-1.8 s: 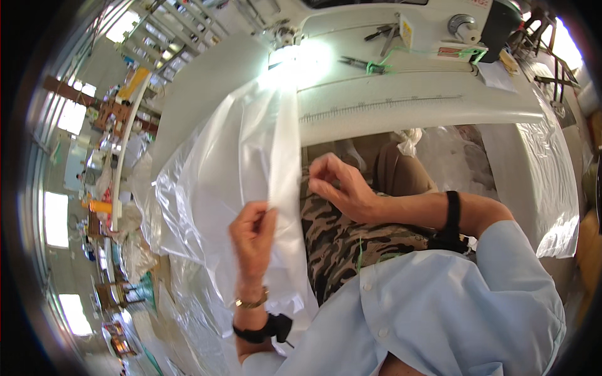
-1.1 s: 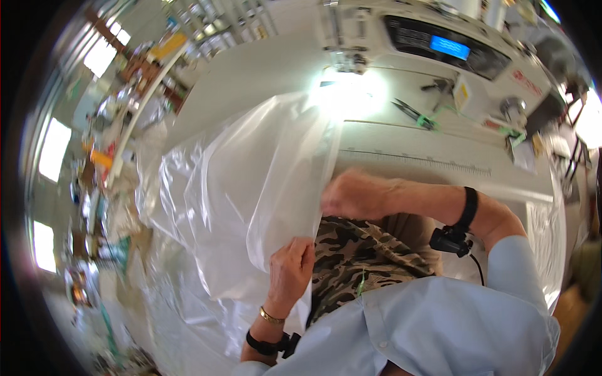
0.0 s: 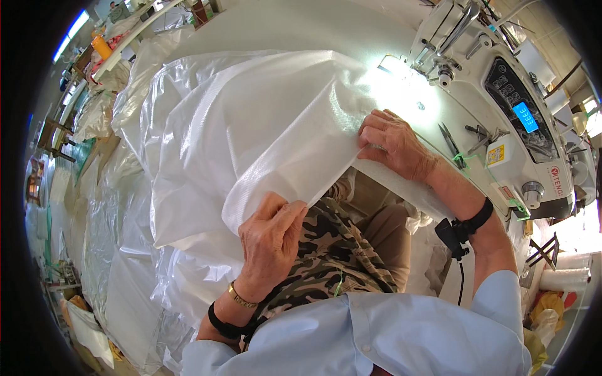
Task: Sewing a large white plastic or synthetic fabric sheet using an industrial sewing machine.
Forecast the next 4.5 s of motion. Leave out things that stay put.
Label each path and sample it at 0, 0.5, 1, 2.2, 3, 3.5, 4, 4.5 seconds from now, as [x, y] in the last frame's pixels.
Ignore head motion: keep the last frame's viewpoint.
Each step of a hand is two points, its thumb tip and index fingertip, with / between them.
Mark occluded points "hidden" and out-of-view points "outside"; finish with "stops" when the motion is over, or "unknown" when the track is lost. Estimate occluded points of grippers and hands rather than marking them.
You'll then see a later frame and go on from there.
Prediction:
large white plastic fabric sheet: [254, 146] [262, 139] [260, 140] [278, 124] [271, 111] [252, 132] [269, 137] [286, 156]
left hand: [302, 210]/[301, 203] [290, 207]/[299, 194] [305, 222]/[316, 210] [361, 183]/[361, 182] [390, 123]/[392, 110] [281, 238]/[267, 213] [254, 218]/[253, 214] [191, 286]/[179, 264]
right hand: [359, 158]/[367, 147] [376, 126]/[386, 116] [381, 115]/[391, 102] [384, 119]/[399, 102] [393, 117]/[395, 105] [327, 219]/[331, 189] [336, 229]/[344, 219] [284, 263]/[266, 253]

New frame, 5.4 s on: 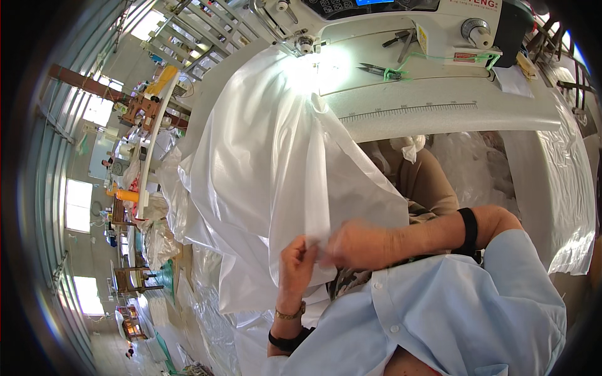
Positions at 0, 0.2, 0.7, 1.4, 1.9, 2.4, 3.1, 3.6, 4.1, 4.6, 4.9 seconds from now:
large white plastic fabric sheet: [277, 183] [269, 178] [267, 174] [276, 200] [270, 208] [271, 219] [269, 219] [246, 265] [269, 212] [272, 204] [267, 212]
left hand: [315, 245]/[319, 241] [265, 238]/[271, 242] [233, 200]/[230, 214] [288, 252]/[283, 257] [243, 239]/[248, 241] [322, 258]/[308, 256] [310, 266]/[281, 279] [211, 351]/[200, 349] [240, 277]/[230, 267] [310, 250]/[304, 233] [288, 247]/[288, 239]
right hand: [327, 263]/[341, 253] [329, 188]/[333, 187] [292, 197]/[294, 196] [348, 239]/[344, 225] [347, 251]/[345, 252] [334, 243]/[314, 237] [284, 251]/[276, 250] [238, 222]/[226, 221] [334, 266]/[325, 264] [333, 270]/[332, 266] [337, 188]/[336, 181]

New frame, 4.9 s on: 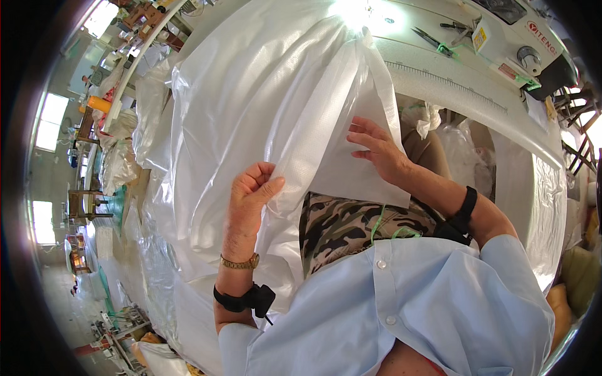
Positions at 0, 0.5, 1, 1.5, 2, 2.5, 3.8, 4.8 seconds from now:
large white plastic fabric sheet: [268, 132] [281, 127] [282, 153] [282, 156] [282, 158] [277, 161] [269, 168] [278, 174]
left hand: [282, 179]/[282, 170] [289, 182]/[280, 183] [329, 216]/[329, 211] [324, 215]/[325, 210] [325, 216]/[320, 222] [310, 203]/[298, 211] [250, 224]/[243, 222] [290, 256]/[293, 252]
right hand: [350, 132]/[346, 126] [341, 235]/[349, 240] [345, 242]/[340, 244] [348, 249]/[345, 247] [349, 240]/[353, 242] [353, 235]/[356, 228] [335, 257]/[341, 257] [303, 287]/[308, 276]

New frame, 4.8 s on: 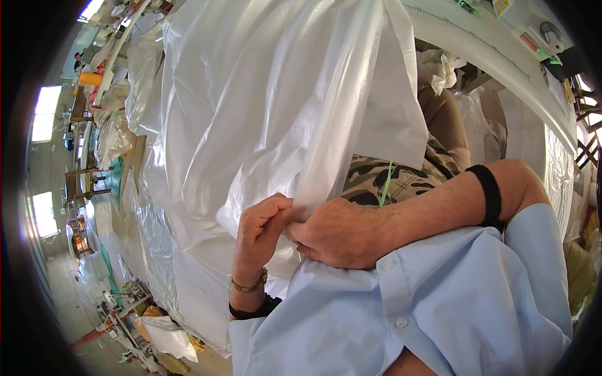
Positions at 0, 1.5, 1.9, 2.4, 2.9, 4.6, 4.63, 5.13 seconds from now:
large white plastic fabric sheet: [277, 118] [248, 136] [244, 146] [245, 143] [255, 93] [255, 133] [254, 133] [242, 141]
left hand: [289, 214]/[293, 210] [299, 216]/[299, 200] [298, 215]/[300, 189] [304, 217]/[310, 198] [252, 175]/[251, 182] [332, 195]/[318, 182] [334, 192]/[319, 175] [311, 193]/[304, 172]
right hand: [304, 251]/[310, 238] [321, 191]/[330, 179] [334, 204]/[330, 204] [320, 213]/[311, 208] [349, 143]/[346, 107] [342, 179]/[339, 175] [341, 180]/[338, 174] [319, 171]/[316, 163]

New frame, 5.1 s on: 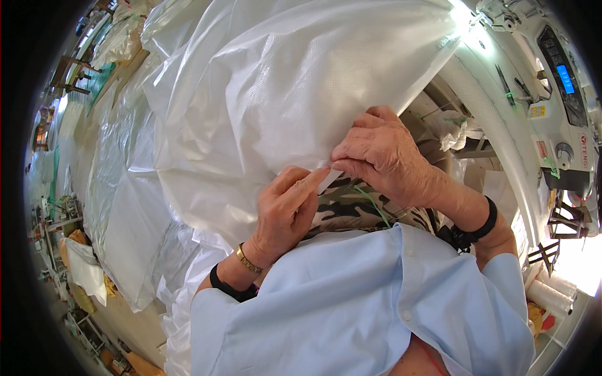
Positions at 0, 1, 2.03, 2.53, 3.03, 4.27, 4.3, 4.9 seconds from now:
large white plastic fabric sheet: [277, 103] [314, 41] [331, 27] [349, 27] [353, 27] [356, 19] [356, 18] [358, 14]
left hand: [318, 186]/[326, 164] [314, 171]/[326, 158] [295, 170]/[305, 155] [301, 186]/[321, 176] [314, 193]/[334, 183] [357, 138]/[360, 137] [361, 135]/[362, 133] [404, 112]/[407, 109]
right hand: [340, 170]/[341, 161] [380, 123]/[397, 112] [416, 75]/[427, 67] [431, 60]/[439, 40] [433, 47]/[442, 29] [441, 42]/[453, 40] [440, 42]/[452, 41] [457, 39]/[457, 36]

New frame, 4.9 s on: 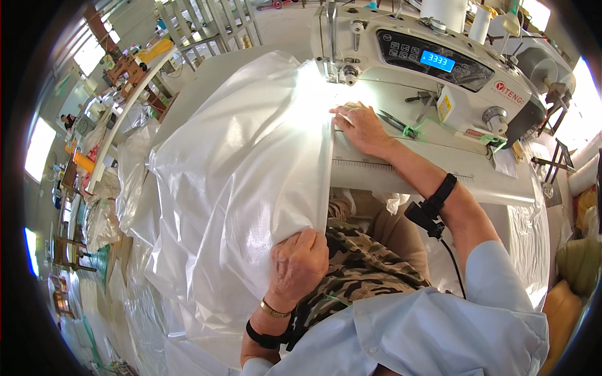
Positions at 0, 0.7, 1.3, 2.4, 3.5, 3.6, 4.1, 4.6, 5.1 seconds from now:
large white plastic fabric sheet: [245, 188] [243, 185] [244, 177] [240, 166] [235, 151] [233, 152] [237, 157] [232, 160] [231, 153]
left hand: [319, 245]/[318, 244] [310, 246]/[315, 236] [317, 236]/[314, 240] [321, 187]/[324, 186] [327, 119]/[316, 124] [326, 120]/[315, 124] [323, 145]/[321, 148] [322, 128]/[320, 129] [324, 127]/[320, 128]
right hand: [333, 121]/[334, 114] [326, 145]/[328, 139] [325, 141]/[333, 128] [340, 131]/[335, 124] [318, 168]/[316, 155] [325, 155]/[326, 159] [341, 130]/[337, 122] stops

